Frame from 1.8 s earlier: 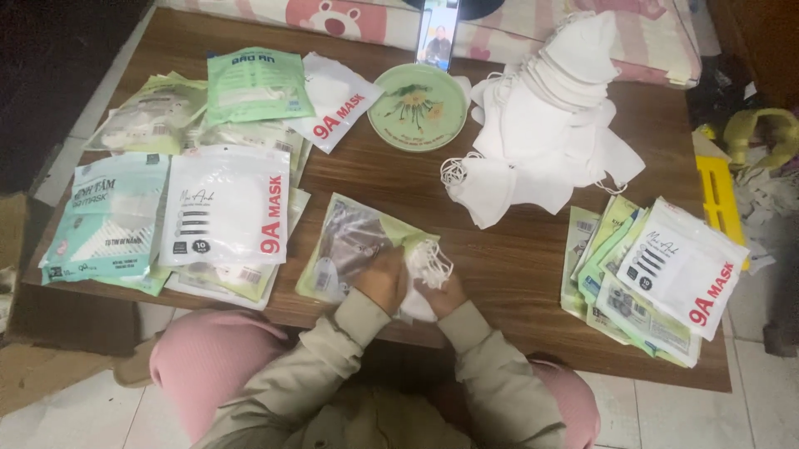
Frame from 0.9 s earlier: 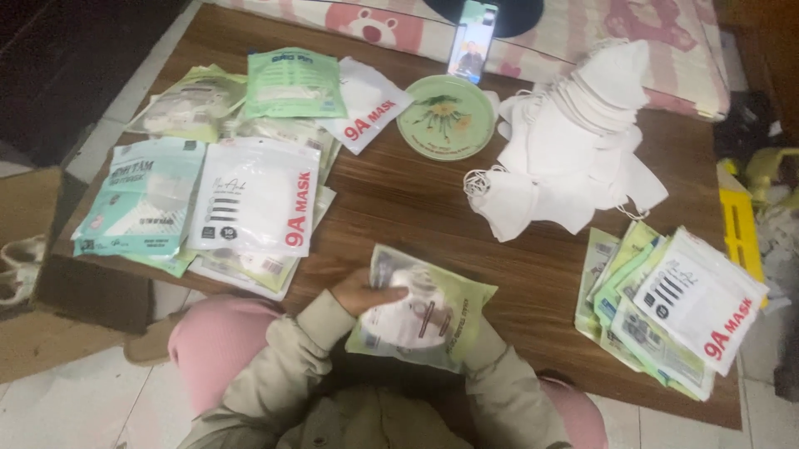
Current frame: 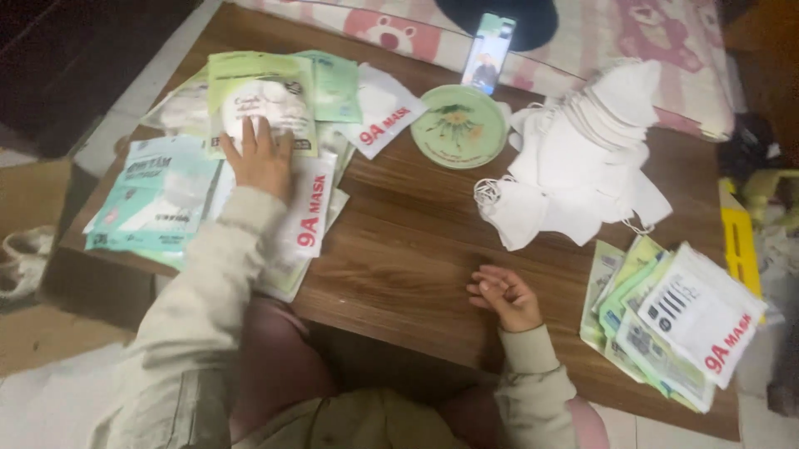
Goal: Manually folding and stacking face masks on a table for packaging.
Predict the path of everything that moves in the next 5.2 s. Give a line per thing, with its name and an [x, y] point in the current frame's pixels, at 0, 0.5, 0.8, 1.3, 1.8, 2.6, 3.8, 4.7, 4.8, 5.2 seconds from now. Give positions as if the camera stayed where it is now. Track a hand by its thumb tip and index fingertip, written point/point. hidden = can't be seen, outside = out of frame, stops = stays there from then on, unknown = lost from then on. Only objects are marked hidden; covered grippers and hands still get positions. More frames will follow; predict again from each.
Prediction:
stack of white folded masks: [512, 211] [512, 211] [512, 211] [492, 209] [462, 258] [449, 258] [439, 250] stops
single white folded mask: hidden hidden [582, 219] [561, 223] [522, 218] stops
left hand: [282, 161]/[288, 135] [432, 306]/[437, 279] [439, 304]/[439, 293] [427, 296]/[426, 294] [429, 284]/[429, 278] [437, 251]/[437, 227] [398, 226]/[409, 221] [400, 228]/[407, 231] stops
right hand: [482, 285]/[484, 269] [621, 285]/[644, 281] [567, 258]/[575, 251] [495, 223]/[526, 204] [480, 269]/[485, 238] [462, 256]/[464, 248] [473, 249]/[493, 232] [478, 253]/[499, 230] [476, 251]/[497, 230] [480, 248]/[487, 232]

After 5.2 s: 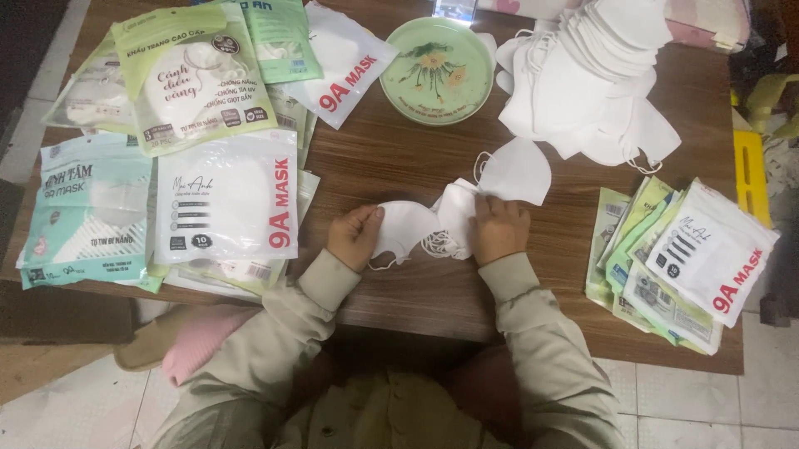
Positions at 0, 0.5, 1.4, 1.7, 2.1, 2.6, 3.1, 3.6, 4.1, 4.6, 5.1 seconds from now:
stack of white folded masks: [422, 226] [416, 218] [416, 223] [423, 249] [423, 257] [411, 236] [412, 235] [404, 223] [421, 248] [419, 239] [409, 227]
left hand: [379, 210]/[389, 209] [366, 203]/[374, 199] [379, 211]/[388, 209] [396, 221]/[404, 219] [401, 227]/[410, 225] [388, 220]/[396, 216] [385, 215]/[394, 212] [382, 211]/[387, 204] [398, 224]/[403, 218] [397, 224]/[403, 219] [384, 209]/[389, 202]
right hand: [472, 216]/[479, 198] [481, 206]/[489, 203] [481, 213]/[492, 211] [447, 232]/[454, 228] [440, 237]/[444, 234] [470, 213]/[481, 202] [471, 221]/[483, 197] [483, 210]/[490, 204] [440, 235]/[444, 230] [448, 222]/[449, 214] [476, 221]/[491, 197]

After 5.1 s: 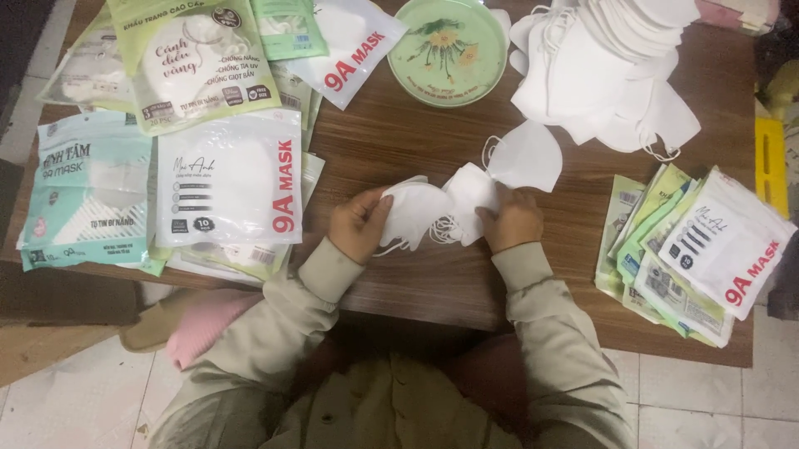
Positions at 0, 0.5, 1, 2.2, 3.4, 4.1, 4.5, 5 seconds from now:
stack of white folded masks: [415, 213] [410, 204] [427, 228] [418, 222] [405, 209] stops
right hand: [483, 208]/[499, 184] [498, 186]/[505, 180] [460, 210]/[463, 206] [480, 208]/[502, 181] [493, 200]/[498, 197] [485, 202]/[494, 197] stops

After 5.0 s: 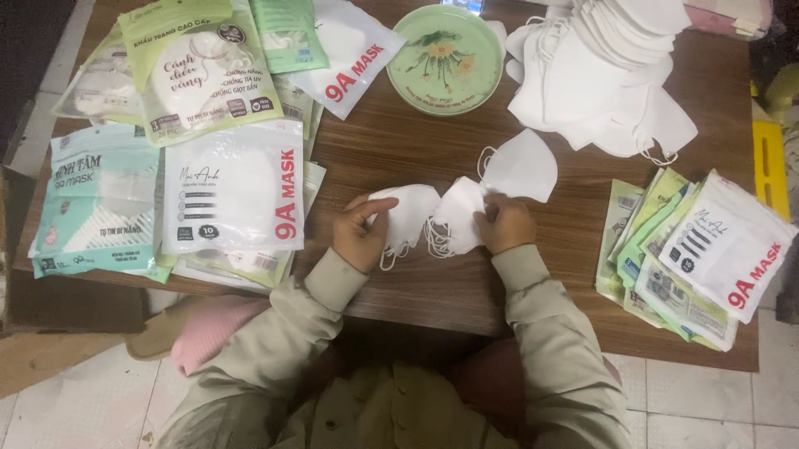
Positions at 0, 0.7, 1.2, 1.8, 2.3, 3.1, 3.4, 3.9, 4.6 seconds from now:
stack of white folded masks: [406, 216] [423, 243] [415, 226] [402, 214] [425, 247] [408, 224] stops
left hand: [383, 213]/[395, 204] [412, 221]/[410, 211] [391, 208]/[395, 210] [385, 202]/[388, 201] [412, 223]/[417, 221] [388, 205]/[391, 206] stops
right hand: [479, 211]/[488, 199] [441, 245]/[448, 236] [477, 213]/[492, 195] [501, 193]/[507, 190] [442, 230]/[448, 225] [486, 213]/[495, 201] [493, 211]/[498, 195] [496, 210]/[500, 210] [512, 199]/[517, 188]

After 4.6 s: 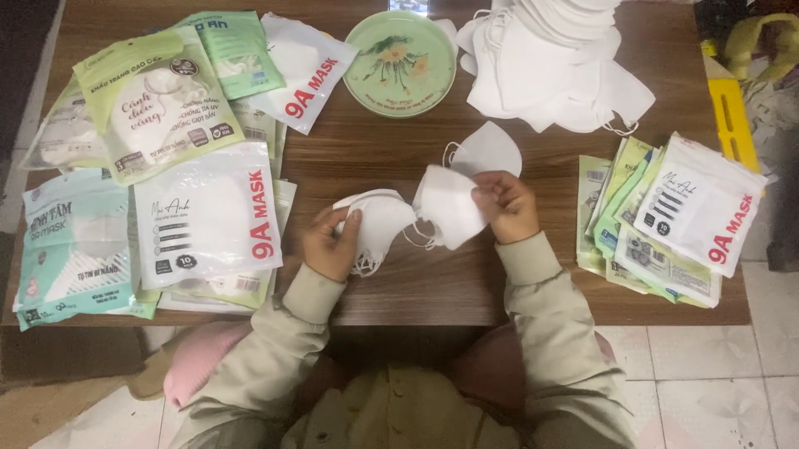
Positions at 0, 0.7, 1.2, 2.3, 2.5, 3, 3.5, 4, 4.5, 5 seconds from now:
stack of white folded masks: [377, 224] [401, 243] [385, 234] [406, 255] [417, 260] [414, 255] [412, 250] [410, 245] [411, 249] [411, 253]
single white folded mask: [487, 151] [487, 151] [487, 151] [485, 158] [484, 167] stops
single white folded mask: [629, 96] [629, 96] [629, 96] [629, 96] [629, 96] [639, 87] [592, 137] [478, 212] [466, 212] [472, 220]
left hand: [356, 212]/[358, 212] [373, 219]/[377, 219] [367, 217]/[369, 215] [385, 235]/[384, 234] [397, 238]/[396, 232] [388, 242]/[387, 238] [390, 235]/[387, 230] [386, 224]/[384, 220] [391, 225]/[391, 223] [385, 228]/[391, 226]
right hand: [474, 190]/[478, 179] [427, 216]/[427, 209] [452, 196]/[459, 188] [472, 180]/[478, 175] [559, 148]/[564, 135] [597, 113]/[596, 112] [582, 125]/[591, 129] [482, 214]/[489, 184] [470, 218]/[479, 176] [478, 222]/[491, 197]

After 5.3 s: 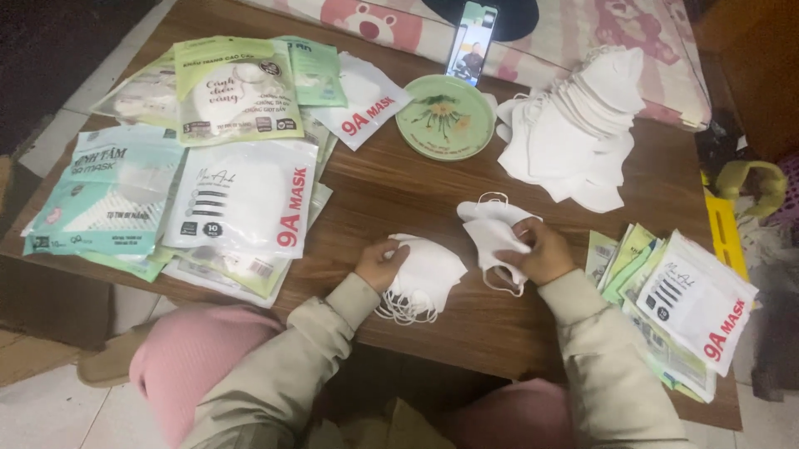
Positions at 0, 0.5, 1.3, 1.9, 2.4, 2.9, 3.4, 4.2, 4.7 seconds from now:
stack of white folded masks: [423, 276] [430, 274] [424, 278] [422, 268] [422, 272] [422, 274] [422, 274] [450, 240] [435, 254]
single white folded mask: [496, 242] [436, 263] hidden hidden hidden hidden hidden hidden hidden
left hand: [403, 247]/[407, 249] [410, 241]/[421, 247] [416, 249]/[400, 227] [388, 234]/[406, 244] [386, 241]/[401, 259] [390, 233]/[397, 241] [420, 253]/[412, 237] [460, 274]/[450, 254] [420, 270]/[413, 246]
right hand: [497, 257]/[514, 237] [437, 281]/[448, 261] [448, 283]/[440, 255] [421, 290]/[430, 264] [422, 287]/[433, 258] [426, 286]/[432, 265] [455, 273]/[435, 243] [467, 240]/[473, 224] [439, 275]/[455, 232]

